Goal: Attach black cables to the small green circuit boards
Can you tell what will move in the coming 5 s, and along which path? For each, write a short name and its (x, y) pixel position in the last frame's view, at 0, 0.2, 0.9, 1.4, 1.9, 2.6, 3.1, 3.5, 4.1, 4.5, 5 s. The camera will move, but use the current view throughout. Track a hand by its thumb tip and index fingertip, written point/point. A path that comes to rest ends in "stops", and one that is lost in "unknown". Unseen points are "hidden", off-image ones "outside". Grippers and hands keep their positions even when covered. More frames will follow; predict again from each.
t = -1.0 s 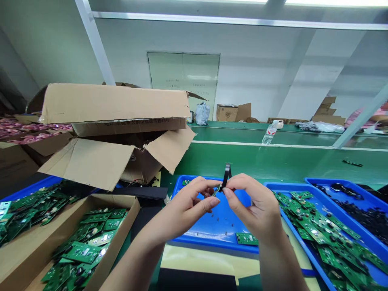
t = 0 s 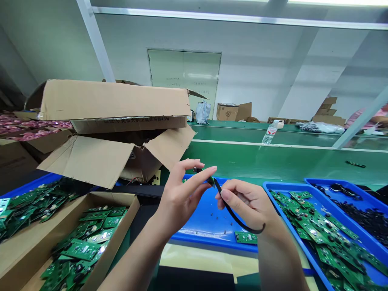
small green circuit board: (207, 177) (210, 180) (214, 192) (217, 186) (215, 186) (217, 197) (218, 211) (217, 195) (217, 193) (220, 200) (216, 206)
flat black cable strip: (238, 220) (242, 221) (248, 223) (243, 221) (242, 218) (237, 204) (239, 190) (233, 188) (240, 194) (240, 183) (230, 189)
left hand: (205, 182)/(214, 170) (206, 183)/(214, 170) (216, 202)/(224, 181) (220, 197)/(228, 177) (215, 190)/(222, 171) (217, 195)/(229, 180) (218, 206)/(234, 206) (217, 191)/(225, 175) (216, 198)/(221, 177) (221, 209)/(229, 195) (216, 220)/(229, 204)
right hand: (219, 194)/(216, 205) (220, 193)/(219, 207) (218, 198)/(225, 213) (218, 193)/(220, 202) (223, 189)/(224, 202) (229, 180)/(230, 186) (233, 181)/(235, 185) (232, 186)/(237, 193) (225, 186)/(234, 197) (228, 182)/(239, 185) (239, 181)/(243, 157)

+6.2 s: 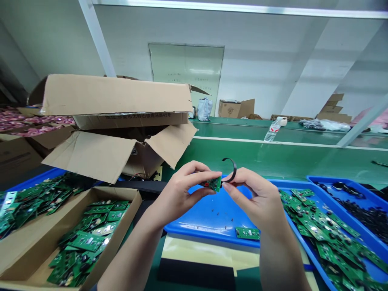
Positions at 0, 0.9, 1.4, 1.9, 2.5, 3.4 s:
small green circuit board: (213, 184) (209, 174) (209, 174) (212, 179) stops
flat black cable strip: (233, 167) (234, 201) (230, 200) (234, 207) (233, 205) (242, 152)
left hand: (213, 191)/(225, 175) (208, 180)/(216, 170) (206, 179)/(215, 169) (212, 182)/(217, 170) (216, 191)/(217, 173) (218, 185)/(219, 169)
right hand: (226, 185)/(226, 189) (227, 178)/(222, 185) (222, 183)/(224, 194) (219, 187)/(223, 197) (218, 187)/(224, 195) (236, 172)/(242, 158)

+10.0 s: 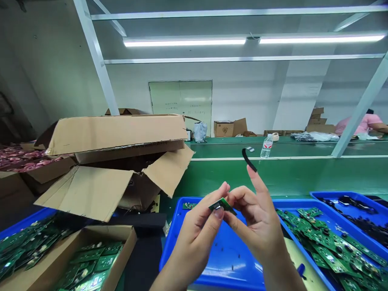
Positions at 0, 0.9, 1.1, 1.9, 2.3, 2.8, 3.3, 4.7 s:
small green circuit board: (222, 207) (207, 212) (208, 212) (210, 220) (200, 210) (212, 229) stops
flat black cable strip: (247, 159) (226, 206) (226, 205) (229, 215) (229, 217) (221, 214) stops
left hand: (222, 208)/(227, 187) (227, 211)/(218, 222) (226, 210)/(219, 221) (226, 218)/(231, 206) (214, 204)/(220, 198) (217, 214)/(226, 204) (217, 210)/(230, 205) (218, 208)/(230, 204)
right hand: (226, 212)/(250, 168) (234, 210)/(226, 209) (234, 208)/(222, 202) (228, 208)/(222, 216) (225, 212)/(230, 227) (227, 219)/(232, 234) (227, 218)/(233, 233) (228, 216)/(233, 232)

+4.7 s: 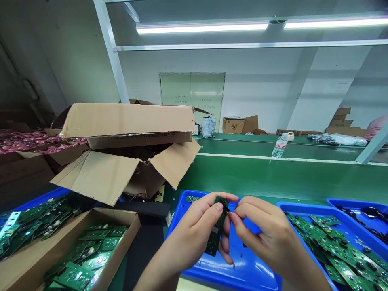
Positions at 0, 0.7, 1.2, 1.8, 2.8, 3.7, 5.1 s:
small green circuit board: (216, 226) (219, 226) (223, 221) (226, 205) (232, 207) (222, 202) (230, 209)
flat black cable strip: (228, 210) (237, 201) (235, 196) (233, 192) (239, 194) (249, 205) (246, 234)
left hand: (223, 205)/(237, 201) (228, 200)/(239, 200) (231, 204)/(230, 233) (225, 200)/(239, 196) (234, 218)/(231, 189) (228, 208)/(227, 193) (235, 224)/(235, 201)
right hand: (235, 214)/(239, 231) (243, 204)/(240, 211) (241, 199)/(235, 189) (251, 211)/(244, 211) (241, 202)/(237, 205) (243, 212)/(237, 212) (234, 219)/(240, 234)

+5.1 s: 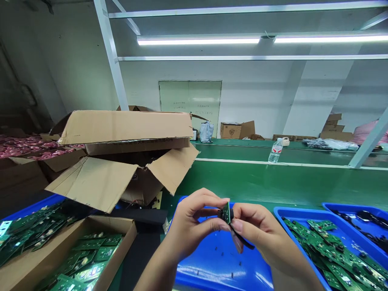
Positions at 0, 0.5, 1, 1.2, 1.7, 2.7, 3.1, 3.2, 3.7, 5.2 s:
small green circuit board: (226, 213) (229, 213) (228, 215) (225, 216) (226, 217) (230, 226) (224, 231) (223, 232) (232, 221) (220, 212)
flat black cable strip: (242, 238) (241, 229) (233, 210) (233, 208) (231, 205) (239, 205) (240, 210) (239, 212) (243, 207) (234, 219)
left hand: (231, 228)/(230, 206) (233, 225)/(235, 207) (233, 217)/(237, 201) (223, 210)/(227, 195) (224, 210)/(229, 196) (231, 213)/(239, 208) (229, 219)/(236, 227) (229, 220)/(236, 229) (237, 237)/(240, 219) (229, 222)/(229, 202)
right hand: (229, 223)/(236, 239) (229, 215)/(234, 228) (232, 211)/(233, 218) (237, 208)/(236, 217) (232, 211)/(229, 210) (243, 209)/(243, 216) (243, 213)/(241, 215) (243, 214)/(240, 212) (245, 214)/(246, 218) (235, 220)/(234, 228)

